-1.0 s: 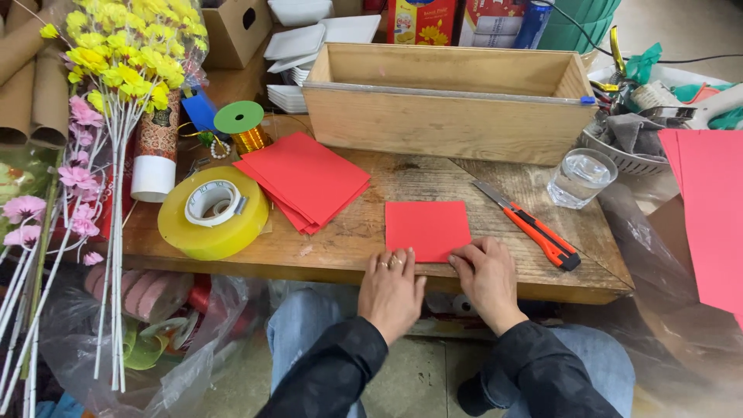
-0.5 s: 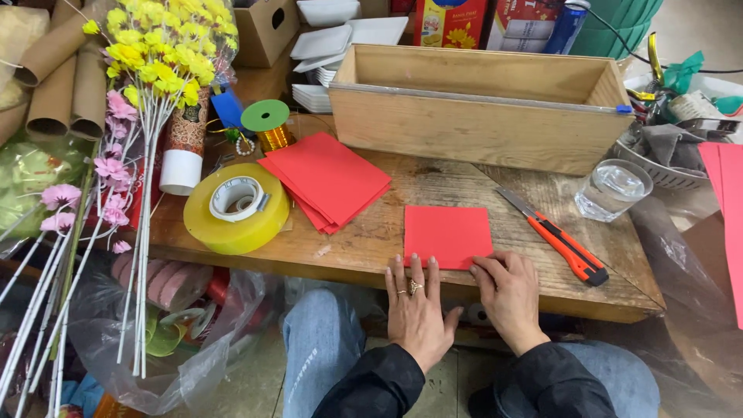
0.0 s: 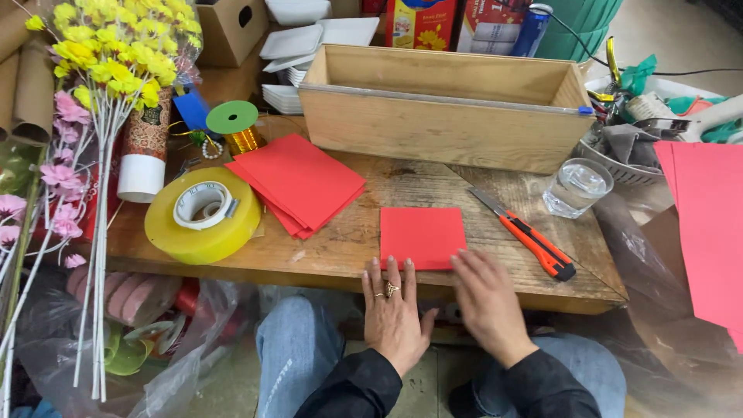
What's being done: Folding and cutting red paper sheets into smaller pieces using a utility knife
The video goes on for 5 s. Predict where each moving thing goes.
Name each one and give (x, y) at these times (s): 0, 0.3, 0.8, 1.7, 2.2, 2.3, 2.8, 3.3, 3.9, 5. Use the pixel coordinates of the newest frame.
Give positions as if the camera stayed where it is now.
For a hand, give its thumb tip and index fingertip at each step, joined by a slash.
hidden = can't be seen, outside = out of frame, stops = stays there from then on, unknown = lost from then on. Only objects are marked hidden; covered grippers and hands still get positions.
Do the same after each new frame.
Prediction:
small folded red paper sheet: (423, 238) (423, 239) (424, 238) (424, 239) (394, 264) (395, 263) (407, 227) (418, 240) stops
left hand: (435, 311)/(408, 261) (428, 313)/(409, 261) (428, 313)/(410, 261) (378, 319)/(375, 262) (389, 288)/(389, 290) (383, 287)/(386, 290) (394, 268)/(396, 238) (389, 268)/(403, 249) (389, 271)/(410, 259) (401, 266)/(404, 264)
right hand: (456, 281)/(452, 259) (435, 298)/(428, 263) (437, 313)/(441, 264) (475, 313)/(472, 266) (464, 322)/(453, 280) (464, 325)/(469, 277) (446, 297)/(442, 272) (459, 273)/(450, 262) (442, 268)/(442, 266) (441, 262)/(442, 257)

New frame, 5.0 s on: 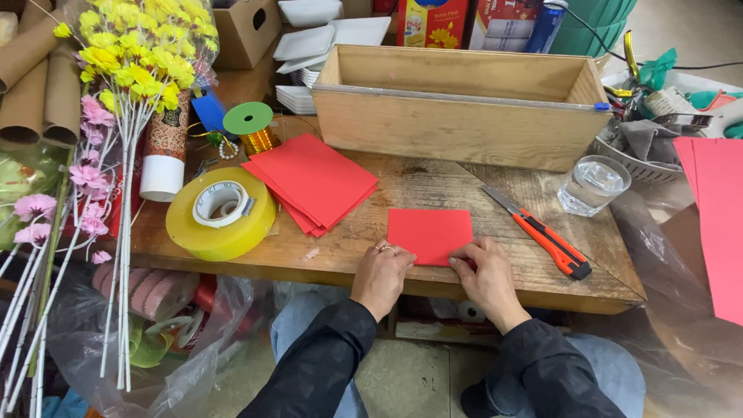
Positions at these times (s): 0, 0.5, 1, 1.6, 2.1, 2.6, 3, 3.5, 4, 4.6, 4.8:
small folded red paper sheet: (430, 237) (430, 238) (431, 238) (431, 238) (429, 238) (387, 234) (416, 238) (425, 243) stops
left hand: (412, 264)/(416, 263) (420, 277)/(418, 262) (409, 303)/(419, 262) (448, 333)/(451, 261) (400, 314)/(371, 266) (391, 265)/(391, 257) (417, 263)/(425, 232) (411, 273)/(418, 261) (412, 263)/(416, 260) (412, 264)/(417, 263) (413, 270)/(418, 264)
right hand: (452, 261)/(453, 255) (451, 268)/(450, 264) (439, 284)/(436, 259) (471, 285)/(468, 260) (460, 288)/(467, 261) (461, 299)/(461, 271) (454, 272)/(446, 257) (449, 277)/(448, 267) (450, 261)/(449, 255) stops

